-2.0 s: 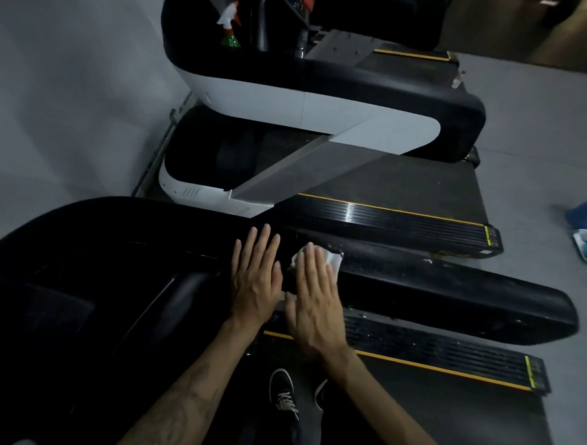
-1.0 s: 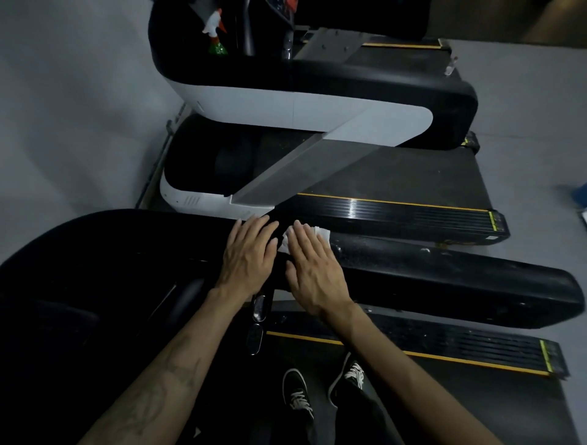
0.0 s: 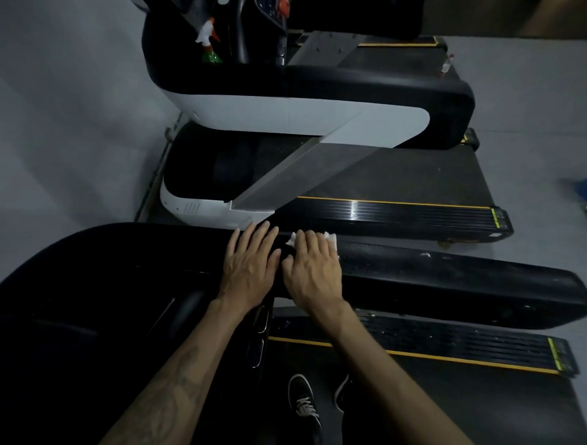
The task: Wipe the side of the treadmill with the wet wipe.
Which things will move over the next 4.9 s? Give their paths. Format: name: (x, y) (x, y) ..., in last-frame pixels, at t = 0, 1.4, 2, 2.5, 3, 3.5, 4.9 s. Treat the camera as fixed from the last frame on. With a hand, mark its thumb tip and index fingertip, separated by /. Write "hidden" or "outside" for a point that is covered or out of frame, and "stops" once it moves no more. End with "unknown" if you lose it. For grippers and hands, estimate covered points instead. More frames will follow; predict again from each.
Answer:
white wet wipe: (313, 242) (312, 237) (313, 237) (331, 251) (321, 257) (321, 251) (340, 254)
left hand: (275, 248)/(272, 229) (276, 248)/(273, 230) (291, 249)/(285, 229) stops
right hand: (290, 252)/(301, 239) (295, 249)/(298, 232) (313, 248)/(313, 226) (305, 275)/(322, 242) (297, 283)/(309, 247) (305, 279)/(311, 242) (316, 274)/(327, 243)

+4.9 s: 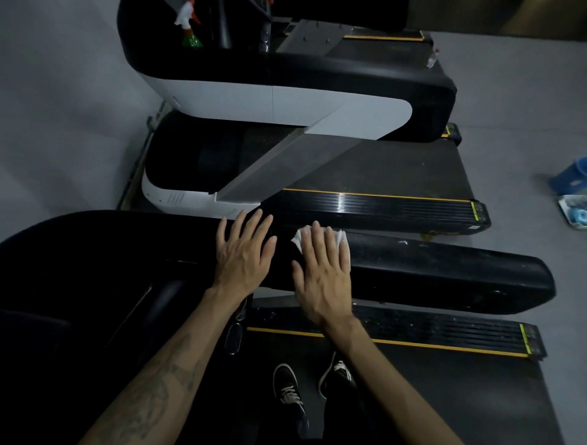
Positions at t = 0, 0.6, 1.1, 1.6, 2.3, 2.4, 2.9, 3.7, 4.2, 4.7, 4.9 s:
white wet wipe: (320, 241) (308, 230) (319, 233) (317, 235) (323, 230) (319, 228) (328, 233) (343, 234) (348, 235) (354, 236) (339, 235)
left hand: (270, 237)/(264, 217) (270, 236)/(266, 218) (279, 235)/(282, 218) (284, 236)/(280, 214) (291, 238)/(289, 222) (290, 238)/(288, 221) (291, 237)/(288, 222) (291, 236)/(288, 222) (291, 236)/(289, 221) (291, 238)/(288, 223) (298, 237)/(297, 223)
right hand: (296, 262)/(307, 231) (284, 241)/(290, 227) (299, 241)/(295, 222) (302, 258)/(299, 229) (309, 234)/(304, 221) (314, 231)/(311, 222) (311, 240)/(313, 222) (313, 251)/(327, 228) (315, 244)/(325, 228) (327, 250)/(337, 226) (323, 252)/(322, 225)

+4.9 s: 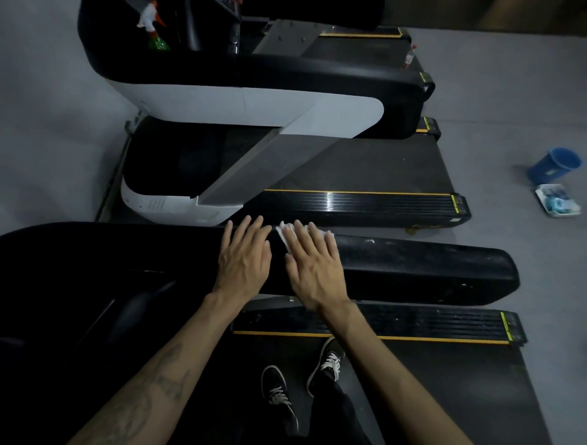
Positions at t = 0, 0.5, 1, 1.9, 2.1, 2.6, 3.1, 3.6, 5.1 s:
white wet wipe: (305, 237) (306, 241) (313, 246) (325, 254) (318, 251) (328, 246) (340, 243) (344, 240) (343, 237)
left hand: (264, 241)/(265, 227) (272, 245)/(271, 226) (275, 247)/(272, 225) (275, 250)/(274, 227) (284, 243)/(282, 224) (295, 243)/(286, 224) (298, 246)/(295, 225) (298, 244)/(293, 224) (299, 241)/(295, 224)
right hand: (289, 255)/(289, 227) (293, 261)/(295, 229) (298, 265)/(303, 233) (306, 276)/(316, 243) (297, 277)/(303, 243) (314, 269)/(315, 236) (324, 260)/(328, 231) (325, 253)/(331, 228) (317, 248)/(315, 229)

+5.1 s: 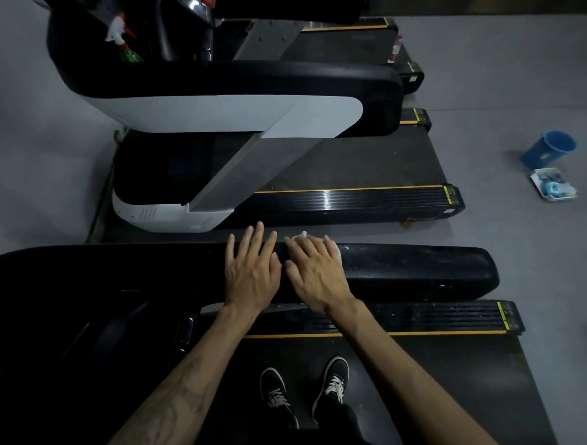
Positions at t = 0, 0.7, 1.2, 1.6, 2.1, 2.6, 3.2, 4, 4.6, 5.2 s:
white wet wipe: (316, 246) hidden hidden (323, 246) (327, 252) (340, 253) (337, 261) (340, 263) (345, 263) (359, 257)
left hand: (272, 253)/(270, 234) (278, 251)/(269, 233) (279, 251)/(270, 232) (279, 251)/(270, 232) (284, 254)/(272, 232) (284, 253)/(271, 232) (283, 253)/(272, 232) (282, 256)/(277, 233) (306, 256)/(301, 235) (318, 251)/(308, 232)
right hand: (288, 260)/(289, 239) (303, 242)/(307, 244) (311, 240)/(316, 247) (306, 250)/(310, 231) (310, 259)/(316, 234) (317, 268)/(327, 238) (302, 284)/(322, 254) (314, 283)/(331, 253) (317, 287)/(328, 257) (343, 278)/(348, 248)

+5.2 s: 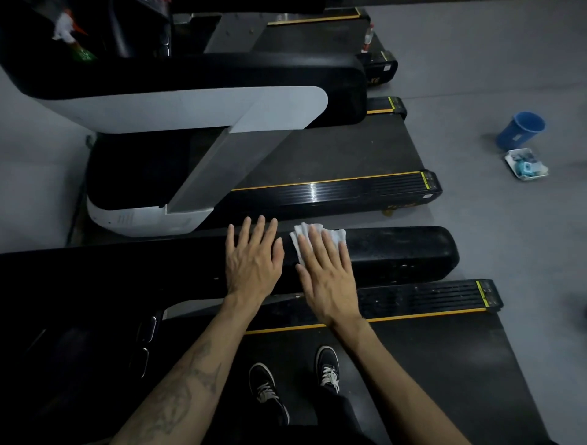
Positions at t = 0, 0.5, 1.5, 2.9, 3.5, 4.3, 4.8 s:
white wet wipe: (318, 242) (329, 240) (325, 233) (343, 230) (334, 239) (340, 251) (341, 252)
left hand: (277, 239)/(269, 222) (278, 238)/(268, 222) (279, 239)/(268, 224) (293, 239)/(283, 223) (295, 241)/(284, 224) (298, 244)/(288, 224) (300, 245)/(289, 223)
right hand: (303, 264)/(307, 234) (305, 259)/(318, 230) (304, 235)/(309, 233) (329, 237)/(328, 230) (316, 258)/(317, 229) (315, 276)/(328, 243) (312, 278)/(324, 245)

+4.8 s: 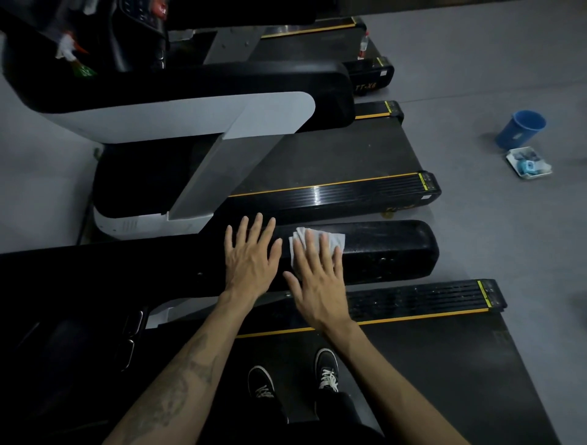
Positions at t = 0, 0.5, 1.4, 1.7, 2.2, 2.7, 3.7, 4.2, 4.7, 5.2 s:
white wet wipe: (317, 246) (321, 243) (338, 245) (347, 245) (348, 239) (341, 234) (338, 227) (353, 227) (366, 225) (373, 224)
left hand: (277, 239)/(269, 220) (289, 239)/(283, 216) (300, 239)/(289, 219) (300, 239)/(289, 220) (300, 239)/(290, 220) (300, 239)/(290, 220) (316, 235)/(307, 217) (326, 232)/(314, 217) (329, 234)/(317, 218) (334, 233)/(321, 216)
right hand: (289, 271)/(302, 240) (300, 265)/(307, 234) (323, 265)/(326, 235) (321, 270)/(333, 240) (323, 256)/(331, 228) (319, 246)/(324, 225) (330, 227)/(323, 221) (345, 224)/(342, 224) (354, 228)/(352, 216) (364, 237)/(366, 216)

